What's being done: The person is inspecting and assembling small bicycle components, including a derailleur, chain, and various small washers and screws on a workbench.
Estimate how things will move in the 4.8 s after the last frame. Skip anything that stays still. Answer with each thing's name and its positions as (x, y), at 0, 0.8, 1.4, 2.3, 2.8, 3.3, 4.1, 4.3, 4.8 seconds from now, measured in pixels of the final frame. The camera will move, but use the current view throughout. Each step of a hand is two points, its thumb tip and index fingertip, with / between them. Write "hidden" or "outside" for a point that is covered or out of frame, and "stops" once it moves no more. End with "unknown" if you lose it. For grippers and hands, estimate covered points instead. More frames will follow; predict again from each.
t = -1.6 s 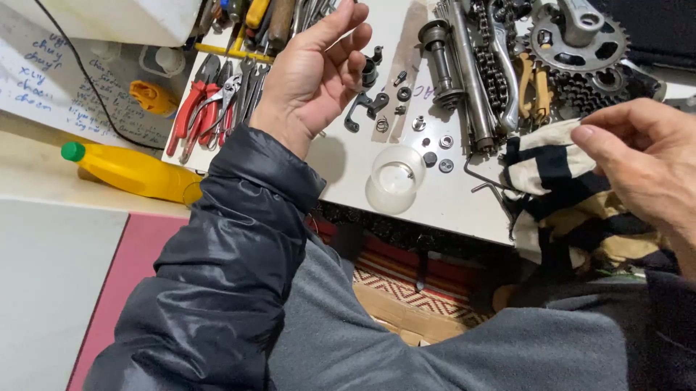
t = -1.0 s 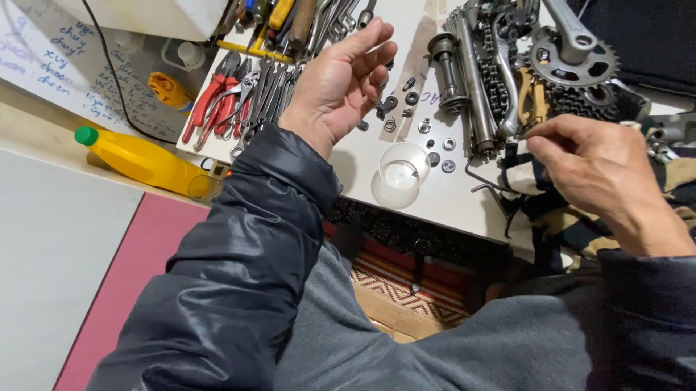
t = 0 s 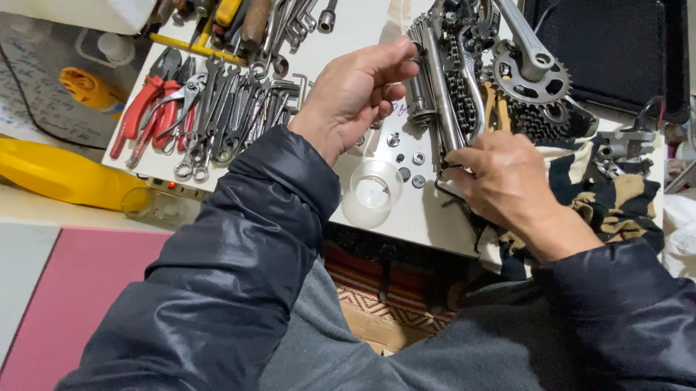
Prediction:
silver ring nut: (419, 159) (410, 153) (402, 130) (399, 147) stops
left hand: (399, 45)/(412, 53) (404, 41)/(422, 48) (411, 42)/(428, 55) (403, 42)/(421, 50) (399, 40)/(413, 54) (391, 32)/(404, 48) (168, 2)/(194, 24) (210, 68)/(210, 71) (241, 118)/(238, 117)
right hand: (449, 167)/(452, 158) (414, 160)/(429, 156) (414, 141)/(413, 127) (416, 153)/(423, 151) (462, 173)/(462, 162) (491, 184)/(488, 175) (493, 193)/(499, 178) (494, 192)/(501, 176) (489, 195)/(493, 179)

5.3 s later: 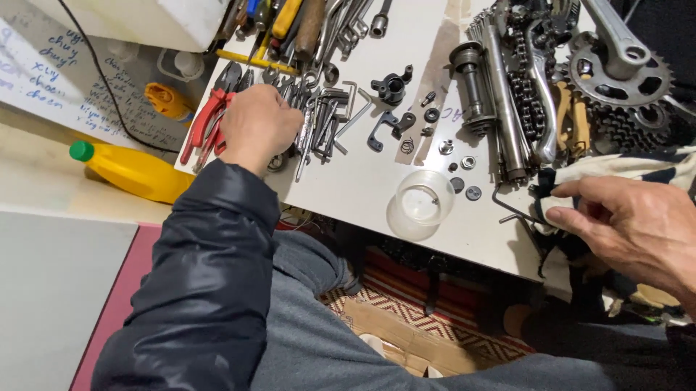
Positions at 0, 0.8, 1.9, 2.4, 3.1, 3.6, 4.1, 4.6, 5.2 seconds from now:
black curved tweezers: hidden (490, 185) (517, 186) (477, 203) (472, 202) (474, 202) (473, 201) (480, 187) (501, 146)
left hand: (286, 117)/(282, 124) (486, 153)/(494, 149) (426, 152)/(415, 159) (405, 181)/(399, 174) (405, 179)/(404, 178) stops
right hand: (558, 215)/(565, 198) (495, 195)/(493, 155) (505, 189)/(518, 171) (460, 214)/(467, 202) (455, 213)/(461, 202) (457, 213)/(463, 202) (457, 211)/(463, 199) (470, 193)/(478, 183) (494, 144)/(502, 142)

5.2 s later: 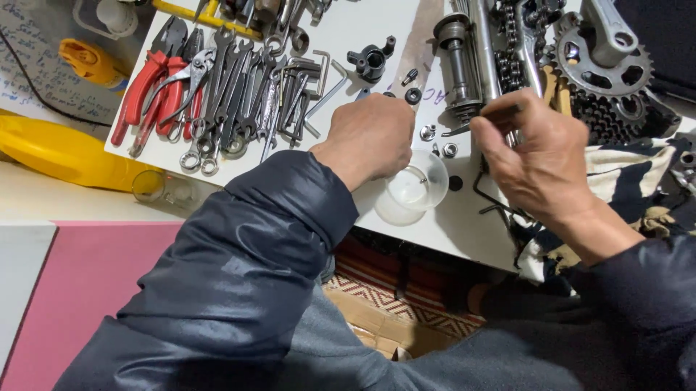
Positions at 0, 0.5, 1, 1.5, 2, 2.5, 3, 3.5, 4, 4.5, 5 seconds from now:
black curved tweezers: (489, 119) (478, 118) (507, 115) (461, 170) (461, 167) (476, 155) (487, 133) (480, 122) (489, 124) stops
left hand: (388, 149)/(387, 150) (387, 150)/(393, 152) (383, 147)/(381, 146) (390, 146)/(393, 148) (393, 146)/(394, 148) (406, 134)/(409, 129) (417, 113)/(416, 112) (417, 113)/(432, 104) (418, 117)/(436, 118) (421, 118)/(420, 117) (426, 120)/(415, 117)
right hand: (482, 117)/(491, 115) (463, 124)/(472, 113) (502, 114)/(521, 100) (447, 183)/(446, 169) (447, 180)/(447, 166) (470, 161)/(474, 147) (473, 131)/(482, 125) (459, 129)/(465, 120) (476, 125)/(482, 116) (479, 126)/(485, 120) (476, 127)/(481, 122)

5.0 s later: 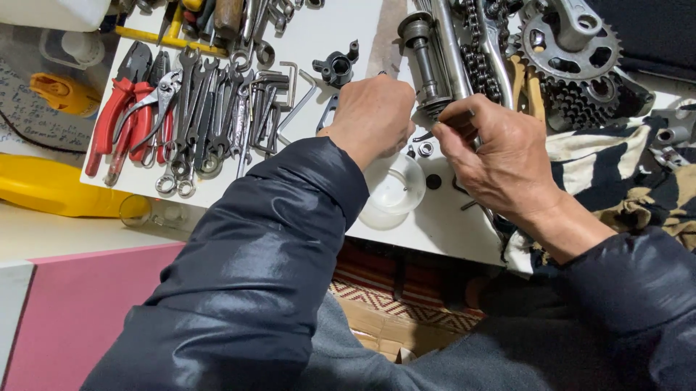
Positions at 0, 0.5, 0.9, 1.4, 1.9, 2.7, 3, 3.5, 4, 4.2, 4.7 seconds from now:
black curved tweezers: (455, 124) (445, 125) (442, 125) (460, 118) (442, 169) (436, 171) (436, 171) (435, 171) (443, 161) (469, 138) (467, 127)
left hand: (398, 122)/(387, 120) (386, 125)/(398, 120) (384, 127)/(403, 123) (390, 125)/(398, 127) (383, 127)/(393, 127) (386, 127)/(392, 124) (385, 127)/(391, 125) (386, 127)/(390, 124) (385, 126)/(393, 123) (385, 124)/(387, 125) (390, 125)/(391, 130)
right hand: (441, 128)/(445, 122) (434, 130)/(436, 122) (430, 130)/(434, 122) (451, 119)/(455, 104) (431, 180)/(433, 170) (425, 184)/(427, 173) (424, 185)/(425, 171) (425, 184)/(426, 170) (438, 171)/(438, 157) (472, 153)/(479, 127) (459, 129)/(464, 119)

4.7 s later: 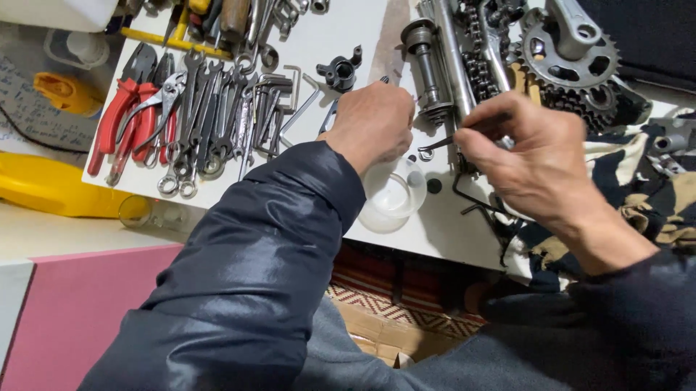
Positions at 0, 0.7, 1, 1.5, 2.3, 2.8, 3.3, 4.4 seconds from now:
black curved tweezers: (470, 131) (458, 132) (461, 132) (495, 121) (602, 184) (565, 160) (511, 126) hidden
left hand: (393, 129)/(394, 134) (402, 132)/(402, 130) (402, 131)/(403, 129) (402, 113)/(394, 110) (362, 136)/(352, 130) (495, 138)/(464, 173) (533, 132)/(520, 164) (232, 100)/(220, 101)
right hand: (462, 134)/(467, 124) (445, 136)/(449, 131) (447, 135)/(455, 129) (482, 121)/(493, 114) (591, 192)/(617, 178) (562, 177)/(581, 153) (518, 179)/(520, 163) (521, 173)/(525, 143)

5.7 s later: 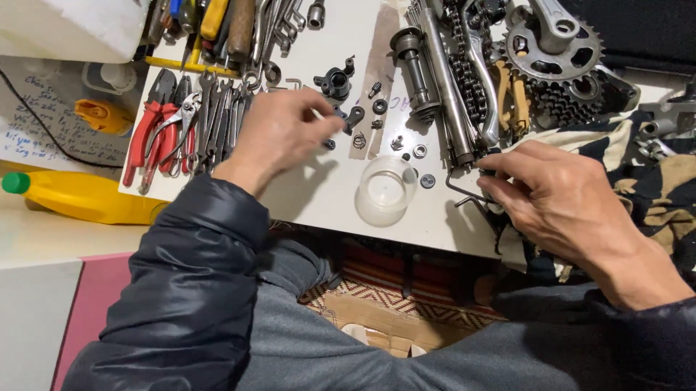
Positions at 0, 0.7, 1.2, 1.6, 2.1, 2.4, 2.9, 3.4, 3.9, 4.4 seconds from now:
clear plastic cup: (385, 190) (372, 195) (333, 177) stops
silver ring nut: (420, 151) (420, 151) (420, 151) (418, 154) (418, 149) (412, 140) (401, 138) (397, 141) stops
left hand: (337, 124)/(333, 118) (356, 160)/(357, 163) (309, 149)/(312, 145) (312, 149)/(317, 144) (313, 146)/(316, 139) (314, 145)/(317, 139) (316, 147)/(316, 140) (322, 147)/(318, 142) stops
right hand: (490, 183)/(486, 165) (458, 162)/(454, 153) (437, 149)/(439, 151) (432, 150)/(439, 150) (432, 155)/(437, 146) (429, 139)/(427, 133) (415, 147)/(414, 130) (413, 144)/(411, 136) (413, 147)/(406, 138) (410, 144)/(404, 137)

